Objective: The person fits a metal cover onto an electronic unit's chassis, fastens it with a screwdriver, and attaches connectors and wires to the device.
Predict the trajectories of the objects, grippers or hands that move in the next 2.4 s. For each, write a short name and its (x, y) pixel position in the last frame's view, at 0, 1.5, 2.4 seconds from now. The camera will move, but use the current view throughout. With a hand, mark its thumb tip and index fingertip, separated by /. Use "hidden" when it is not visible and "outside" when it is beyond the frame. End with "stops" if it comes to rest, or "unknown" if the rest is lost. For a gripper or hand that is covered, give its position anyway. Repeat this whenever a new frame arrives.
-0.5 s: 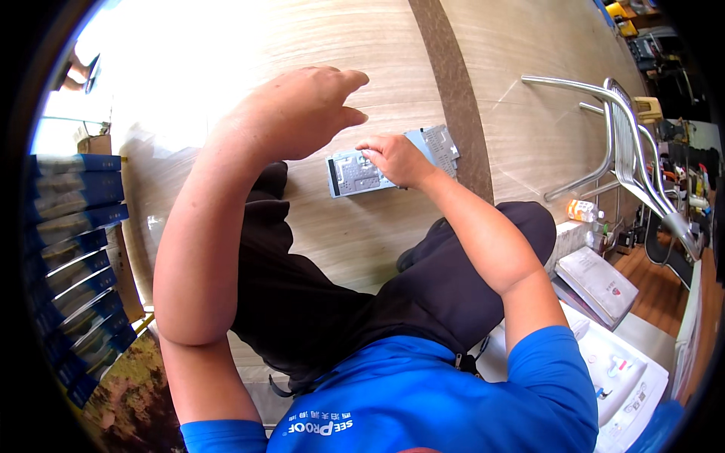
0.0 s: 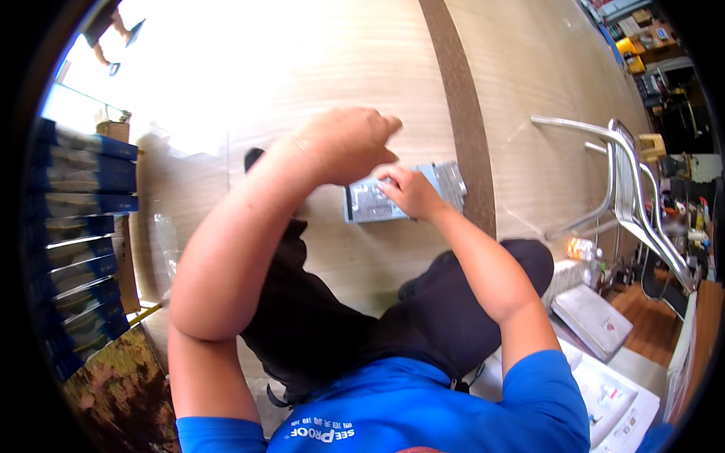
left hand: (385, 158)/(388, 128) (393, 173)/(389, 149) (393, 177)/(391, 152)

